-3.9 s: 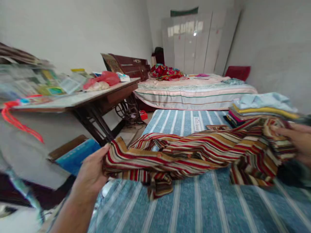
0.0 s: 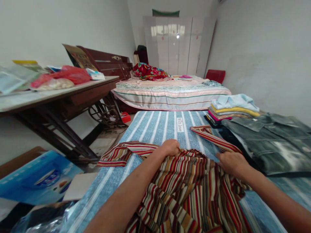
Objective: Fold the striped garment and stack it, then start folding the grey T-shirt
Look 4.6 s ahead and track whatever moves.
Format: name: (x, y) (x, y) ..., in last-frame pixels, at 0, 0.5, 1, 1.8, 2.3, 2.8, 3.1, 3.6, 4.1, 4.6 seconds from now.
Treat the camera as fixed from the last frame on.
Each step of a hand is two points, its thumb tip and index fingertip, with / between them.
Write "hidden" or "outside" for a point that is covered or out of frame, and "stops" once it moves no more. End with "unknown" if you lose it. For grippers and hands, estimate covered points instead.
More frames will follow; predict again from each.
red and brown striped garment: (190, 191) (181, 186) (177, 159) (176, 157) (170, 156) (168, 156) (170, 159) (166, 162) (166, 160) (169, 159)
left hand: (175, 150)/(176, 150) (150, 136)/(150, 138) unknown
right hand: (221, 161)/(220, 162) (224, 177)/(219, 179) (202, 113)/(203, 117) (194, 174)/(190, 170) (183, 193)/(178, 188) (188, 192)/(181, 186) (189, 188)/(184, 192) (190, 187)/(186, 190) (190, 178)/(187, 180) (190, 171)/(189, 174)

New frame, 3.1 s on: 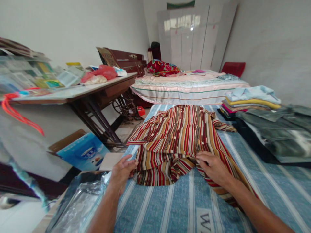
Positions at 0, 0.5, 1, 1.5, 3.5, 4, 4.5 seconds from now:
red and brown striped garment: (184, 138) (181, 139) (180, 138) (182, 138) (181, 149) stops
left hand: (139, 162)/(134, 156) (131, 166)/(125, 161) (172, 186)/(170, 178) (170, 192)/(175, 194) unknown
right hand: (199, 160)/(195, 164) (200, 159)/(196, 162) (200, 153)/(198, 156) (200, 148)/(199, 152) (201, 206)/(199, 212) (207, 213)/(205, 215) (218, 186)/(209, 180)

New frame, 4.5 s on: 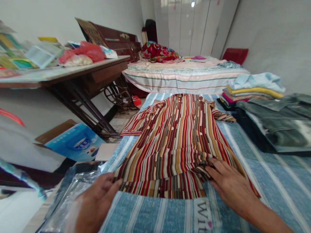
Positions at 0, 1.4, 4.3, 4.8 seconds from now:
left hand: (128, 183)/(124, 178) (194, 202)/(198, 204) unknown
right hand: (215, 176)/(206, 170) (201, 184)/(208, 193) (240, 184)/(231, 182) (274, 192)/(264, 188)

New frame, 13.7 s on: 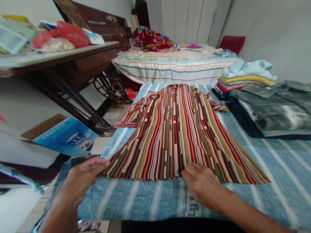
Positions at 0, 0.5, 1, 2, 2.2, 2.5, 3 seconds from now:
right hand: (190, 180)/(187, 182) (179, 185)/(179, 186) (175, 186)/(177, 186) (182, 175)/(175, 164) (187, 178)/(179, 167) (230, 181)/(221, 172) (253, 175)/(241, 167)

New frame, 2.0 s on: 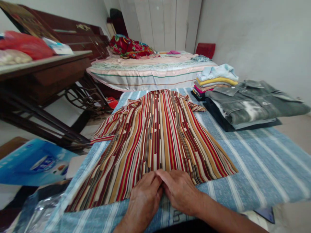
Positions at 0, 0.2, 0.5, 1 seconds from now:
left hand: (158, 186)/(164, 181) (159, 184)/(164, 184) (161, 184)/(164, 187) (161, 185)/(164, 190)
right hand: (165, 185)/(157, 175) (170, 187)/(161, 177) (211, 181)/(202, 174) (230, 170)/(221, 164)

